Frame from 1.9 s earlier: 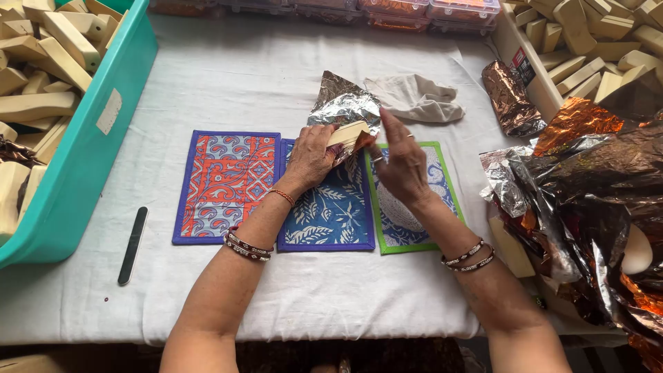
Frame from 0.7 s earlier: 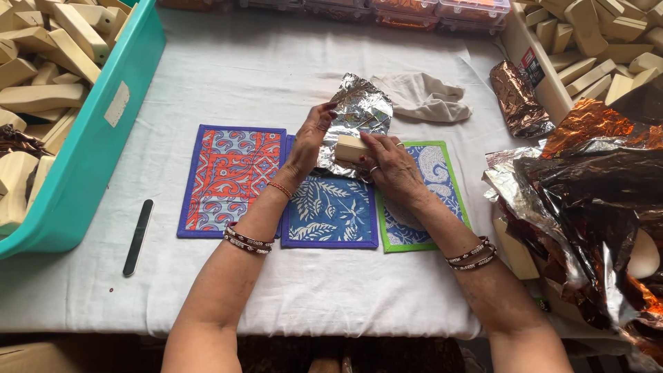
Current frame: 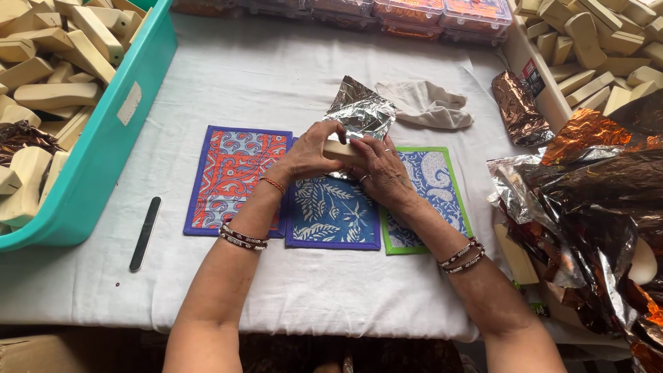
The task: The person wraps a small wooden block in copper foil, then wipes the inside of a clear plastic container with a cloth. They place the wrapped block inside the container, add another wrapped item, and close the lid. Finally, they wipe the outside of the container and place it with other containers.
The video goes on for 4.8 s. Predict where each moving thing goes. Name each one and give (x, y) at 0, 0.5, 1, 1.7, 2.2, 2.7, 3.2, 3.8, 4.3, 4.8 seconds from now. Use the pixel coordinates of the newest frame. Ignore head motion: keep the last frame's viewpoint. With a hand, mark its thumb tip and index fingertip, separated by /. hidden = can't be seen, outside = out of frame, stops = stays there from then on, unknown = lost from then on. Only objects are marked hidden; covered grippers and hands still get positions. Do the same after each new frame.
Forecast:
small wooden block: (342, 152) (345, 153) (348, 151) (356, 152) hidden hidden hidden hidden hidden hidden
copper foil sheet: (359, 115) (358, 120) (359, 117) (360, 117) (356, 133) (359, 131) (365, 138) (355, 134) (356, 139) (350, 140)
left hand: (341, 165)/(342, 140) (348, 171)/(336, 148) (340, 178)/(348, 148) (332, 154)/(336, 141) (339, 134)/(335, 132) (360, 171)/(359, 143) (349, 169)/(358, 140) (338, 136)/(331, 132) (352, 162)/(348, 140) (346, 147)/(339, 129)
right hand: (353, 172)/(353, 141) (353, 169)/(360, 142) (355, 166)/(361, 143) (350, 176)/(363, 144) (360, 158)/(365, 149) (369, 147)/(370, 148) (407, 150)/(407, 133) (363, 167)/(361, 142) stops

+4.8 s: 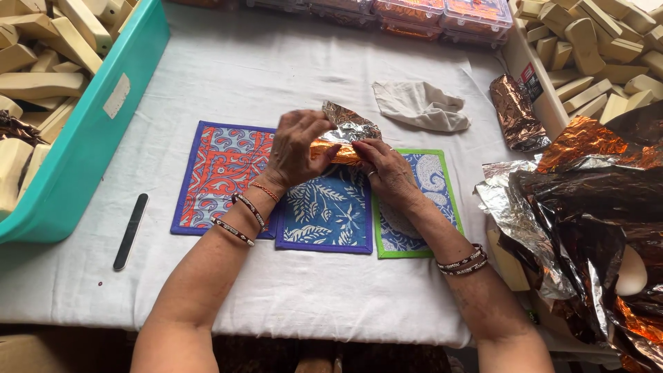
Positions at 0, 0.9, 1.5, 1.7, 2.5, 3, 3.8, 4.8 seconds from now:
copper foil sheet: (344, 140) (339, 146) (344, 141) (345, 142) (348, 155) (343, 155) (348, 156) (339, 149)
left hand: (339, 147)/(333, 129) (320, 133)/(304, 143) (341, 163)/(342, 143) (340, 160)/(344, 140) (336, 172)/(342, 144) (338, 164)/(339, 145) (343, 147)/(332, 144) (332, 166)/(336, 134)
right hand: (361, 165)/(354, 144) (359, 163)/(358, 149) (361, 156)/(366, 140) (364, 151)/(366, 141) (373, 145)/(378, 123) (360, 163)/(356, 144) (359, 151)/(357, 148) (361, 155)/(362, 140)

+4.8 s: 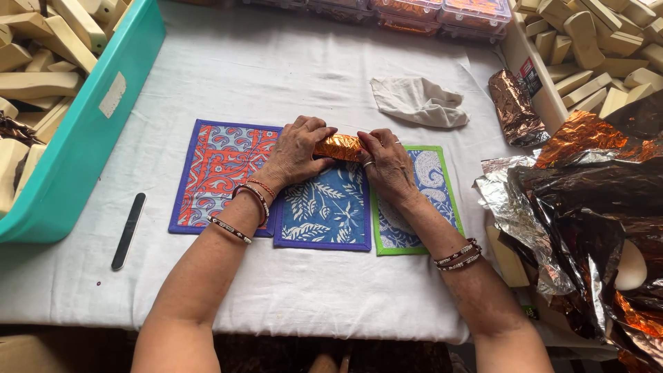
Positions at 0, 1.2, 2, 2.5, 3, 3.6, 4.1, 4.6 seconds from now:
copper foil sheet: (338, 146) (343, 143) (342, 140) (440, 89) (490, 108) (484, 106) (450, 127) (450, 127)
left hand: (330, 163)/(334, 130) (334, 151)/(341, 130) (326, 130)/(329, 124) (340, 158)/(342, 137) (335, 160)/(336, 148) stops
right hand: (360, 152)/(360, 136) (374, 143)/(374, 126) (357, 163)/(360, 132) (441, 114)/(462, 98) (491, 123)/(510, 115) (475, 114)/(507, 101) (380, 277)/(336, 186) (367, 319)/(321, 281)

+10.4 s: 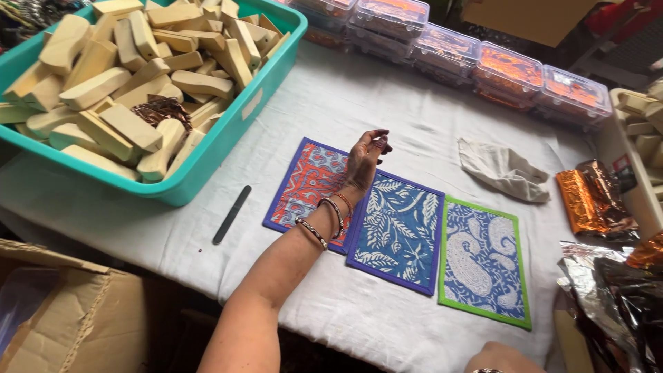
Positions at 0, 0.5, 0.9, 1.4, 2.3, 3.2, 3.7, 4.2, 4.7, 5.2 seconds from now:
off-white cloth: (502, 170) (502, 170) (505, 158) (398, 169) (408, 163) (415, 162) (460, 151) (451, 148) (402, 151) (487, 135)
clear plastic container: hidden hidden hidden hidden hidden hidden (409, 141) (409, 148) (457, 181) (444, 161)
left hand: (383, 137)/(388, 132) (387, 135)/(389, 130) (397, 141)/(395, 135) (389, 145)/(390, 138) unknown

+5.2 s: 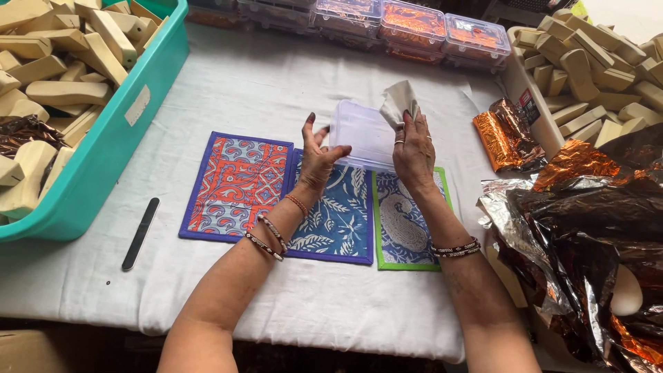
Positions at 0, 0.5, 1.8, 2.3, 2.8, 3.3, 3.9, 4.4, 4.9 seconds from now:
off-white cloth: (401, 104) (350, 114) (393, 113) (386, 144) (410, 103) (416, 101) (360, 162) (405, 100) (348, 118)
clear plastic container: (366, 136) (381, 139) (359, 139) (342, 127) (377, 154) (383, 136) (334, 100) (362, 132) (380, 142)
left hand: (346, 144)/(311, 113) (363, 161)/(338, 116) (332, 127)/(318, 110) (318, 119)/(306, 106) (347, 136)/(342, 121) (360, 151)/(339, 130) (340, 132)/(319, 118) (356, 143)/(322, 114) (354, 154)/(341, 127)
right hand: (396, 128)/(401, 114) (363, 142)/(361, 115) (417, 128)/(394, 123) (404, 129)/(380, 124) (423, 129)/(406, 113) (408, 130)/(393, 118) (375, 134)/(362, 131) (401, 128)/(406, 115) (357, 143)/(354, 116)

